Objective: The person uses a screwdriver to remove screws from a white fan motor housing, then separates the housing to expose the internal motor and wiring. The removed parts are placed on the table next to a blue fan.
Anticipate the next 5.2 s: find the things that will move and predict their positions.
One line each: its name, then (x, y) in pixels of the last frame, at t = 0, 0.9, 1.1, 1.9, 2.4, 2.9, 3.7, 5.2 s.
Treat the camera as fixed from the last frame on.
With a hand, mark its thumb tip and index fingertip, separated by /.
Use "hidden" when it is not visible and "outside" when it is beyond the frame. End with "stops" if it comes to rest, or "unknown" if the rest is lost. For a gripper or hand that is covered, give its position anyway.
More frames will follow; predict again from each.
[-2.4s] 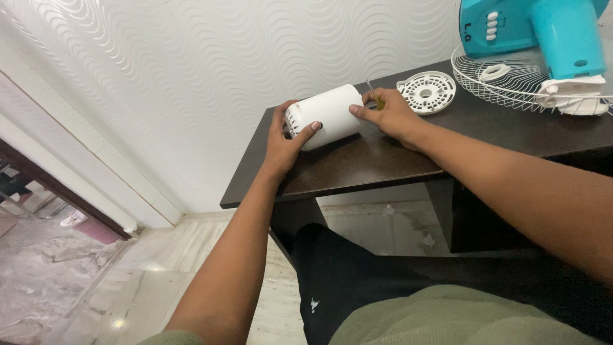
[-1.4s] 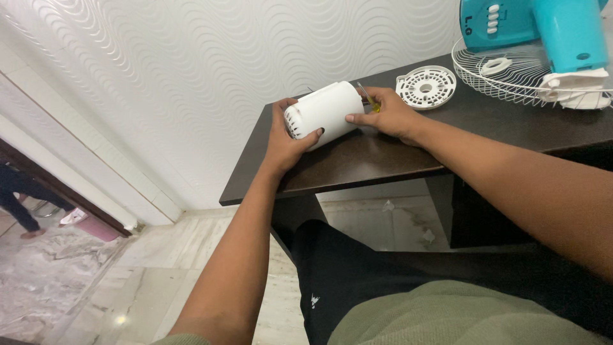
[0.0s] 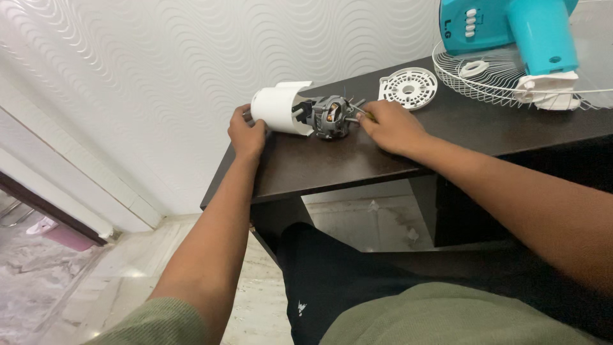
white cylindrical motor housing: (280, 108) (282, 105) (294, 99) (286, 88) stops
gray metal fan motor: (330, 117) (345, 113) (346, 112) (347, 110) (348, 109) (347, 109) (345, 110) (341, 110)
yellow-handled screwdriver: (367, 114) (375, 109) (377, 104) (385, 99) (386, 97) (385, 98) (386, 105) (387, 106)
black gearbox cap with white knob: (302, 109) (313, 107) (314, 107) (313, 108) (315, 109) (314, 113) (313, 113) (301, 99)
left hand: (259, 122)/(249, 105) (243, 115)/(241, 93) (279, 102)/(270, 81) (319, 128)/(313, 97) (314, 114)/(308, 108) (320, 125)/(309, 106) (313, 125)/(311, 103) (314, 109)/(283, 95)
right hand: (356, 116)/(365, 124) (367, 125)/(378, 124) (369, 121)/(377, 116) (374, 113)/(381, 110) (374, 113)/(383, 111) (375, 110)/(383, 109) (374, 112)/(383, 109) (370, 110)/(382, 111)

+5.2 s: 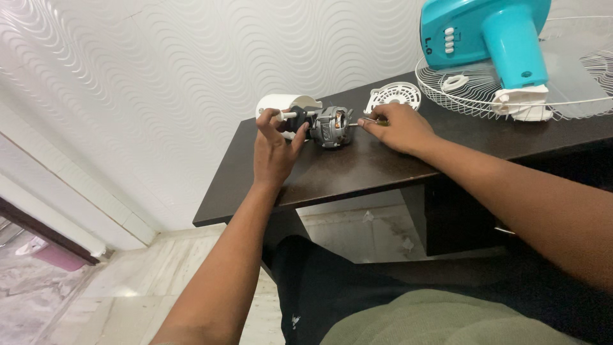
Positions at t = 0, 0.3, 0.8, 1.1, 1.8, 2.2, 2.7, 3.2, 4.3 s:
gray metal fan motor: (331, 127) (305, 134) (305, 134) (305, 134) (305, 134) (306, 134) (319, 132) stops
yellow-handled screwdriver: (377, 121) (382, 116) (401, 68) (431, 54) (437, 69) (439, 75) (418, 93) (397, 111) (449, 81)
round white perforated cover: (395, 98) (395, 98) (395, 98) (395, 98) (395, 98) (395, 98) (382, 111) (374, 97) (433, 81)
black gearbox cap with white knob: (294, 117) (296, 118) (340, 100) (355, 102) (463, 90) (475, 95) stops
left hand: (307, 125)/(277, 113) (308, 124)/(280, 104) (371, 106)/(356, 52) (394, 104)/(373, 43) (375, 127)/(369, 82) (366, 138)/(362, 121) (366, 136)/(363, 125) stops
right hand: (361, 125)/(372, 125) (363, 116)/(373, 116) (367, 73)/(366, 75) (396, 85)/(397, 78) (476, 106)/(471, 74) (432, 93)/(437, 77) (413, 115)/(413, 114) (405, 108)/(402, 105) (455, 95)/(450, 87)

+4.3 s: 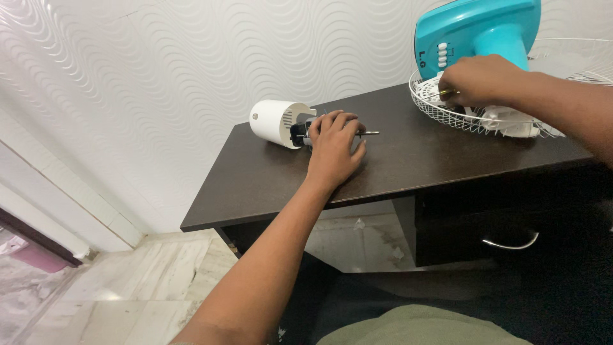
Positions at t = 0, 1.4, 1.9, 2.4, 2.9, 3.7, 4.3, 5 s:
gray metal fan motor: (322, 131) (319, 135) (330, 133) (352, 128) (364, 114) (368, 113) stops
yellow-handled screwdriver: (446, 93) (440, 90) (367, 135) (392, 135) (399, 122) (412, 118) (415, 114) (410, 107)
round white perforated cover: (433, 91) (426, 90) (445, 86) stops
left hand: (362, 143)/(361, 132) (363, 144)/(358, 124) (315, 115)/(288, 101) (369, 146)/(350, 109) (367, 137)/(361, 97) (350, 101)/(341, 96) (355, 108)/(350, 104) (360, 108)/(352, 94)
right hand: (451, 106)/(446, 99) (436, 107)/(437, 88) (358, 139)/(360, 132) (388, 138)/(392, 137) (390, 123)/(400, 126) (402, 119)/(411, 99) (407, 123)/(408, 102) (406, 113)/(400, 92)

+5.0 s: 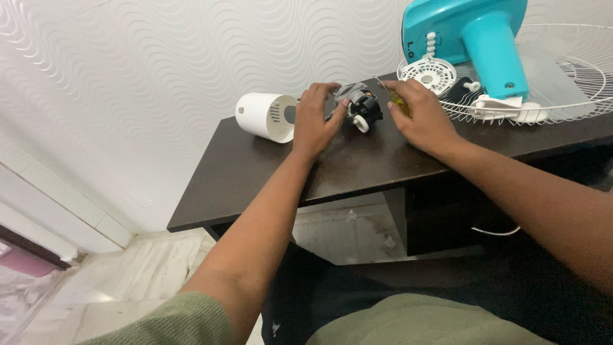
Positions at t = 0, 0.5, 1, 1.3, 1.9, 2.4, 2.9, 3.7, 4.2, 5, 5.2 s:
yellow-handled screwdriver: (396, 99) (402, 99) (398, 96) (394, 98) (391, 100) (392, 106) (389, 103) (401, 99) (404, 103) (406, 104) (404, 110)
left hand: (346, 101)/(338, 87) (359, 115)/(347, 89) (346, 117)/(349, 86) (351, 114)/(349, 86) (352, 111)/(350, 86) (349, 109)/(350, 87) (355, 111)/(349, 91) (364, 108)/(353, 88) (342, 106)/(346, 84) (343, 106)/(349, 86) (342, 107)/(348, 92)
right hand: (391, 105)/(385, 84) (387, 102)/(392, 91) (395, 92)/(398, 90) (389, 97)/(391, 93) (386, 103)/(388, 97) (382, 107)/(387, 103) (388, 103)/(390, 99) (397, 103)/(403, 94) (393, 102)/(395, 96) (394, 102)/(395, 97) (391, 106)/(399, 104)

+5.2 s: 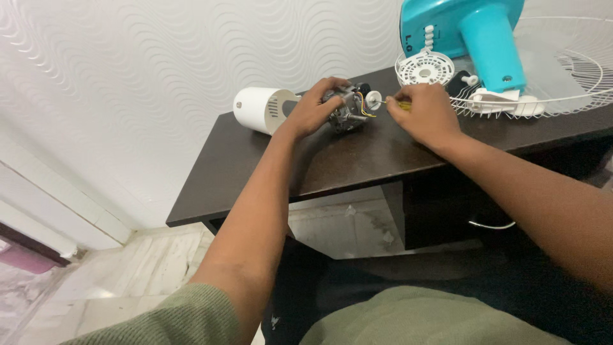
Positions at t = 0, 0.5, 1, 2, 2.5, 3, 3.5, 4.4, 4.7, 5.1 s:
yellow-handled screwdriver: (401, 104) (383, 111) (389, 106) stops
left hand: (339, 102)/(345, 87) (369, 94)/(335, 77) (358, 91)/(355, 91) (356, 95)/(354, 95) stops
right hand: (388, 100)/(396, 99) (383, 112)/(390, 114) (382, 108)/(389, 107) (381, 110)/(390, 105) (382, 109)/(389, 105) (383, 113)/(388, 105) (385, 113)/(386, 103) (387, 113)/(387, 103) (382, 112)/(387, 105) (384, 109)/(388, 103)

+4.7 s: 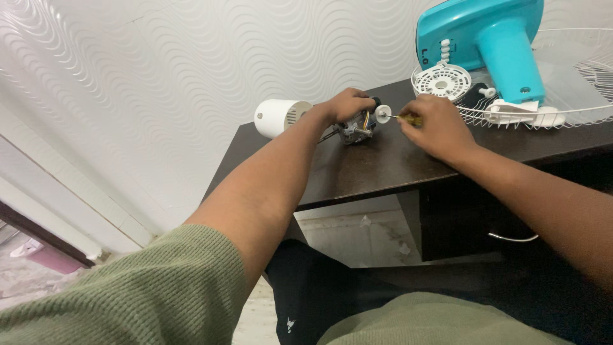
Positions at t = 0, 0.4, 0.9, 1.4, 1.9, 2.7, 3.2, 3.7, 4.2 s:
yellow-handled screwdriver: (409, 119) (410, 120) (409, 120) (408, 121) (410, 120) (411, 122) (410, 129) (400, 131) (385, 115)
small metal screw: hidden hidden hidden (385, 115) (386, 116) (388, 119) (375, 129) (364, 138) (364, 138)
left hand: (372, 105)/(370, 108) (373, 105)/(370, 109) (372, 106)/(370, 108) (372, 105)/(370, 109) (371, 105)/(369, 107) (373, 104)/(370, 110) (373, 101)/(370, 105) (358, 94)/(361, 103) (356, 91)/(357, 104)
right hand: (399, 123)/(404, 116) (401, 120)/(405, 114) (400, 123)/(403, 116) (395, 126)/(402, 119) (402, 122)/(406, 118) (401, 124)/(408, 120) (403, 131)/(409, 126) (397, 137)/(400, 127) (373, 141)/(373, 130)

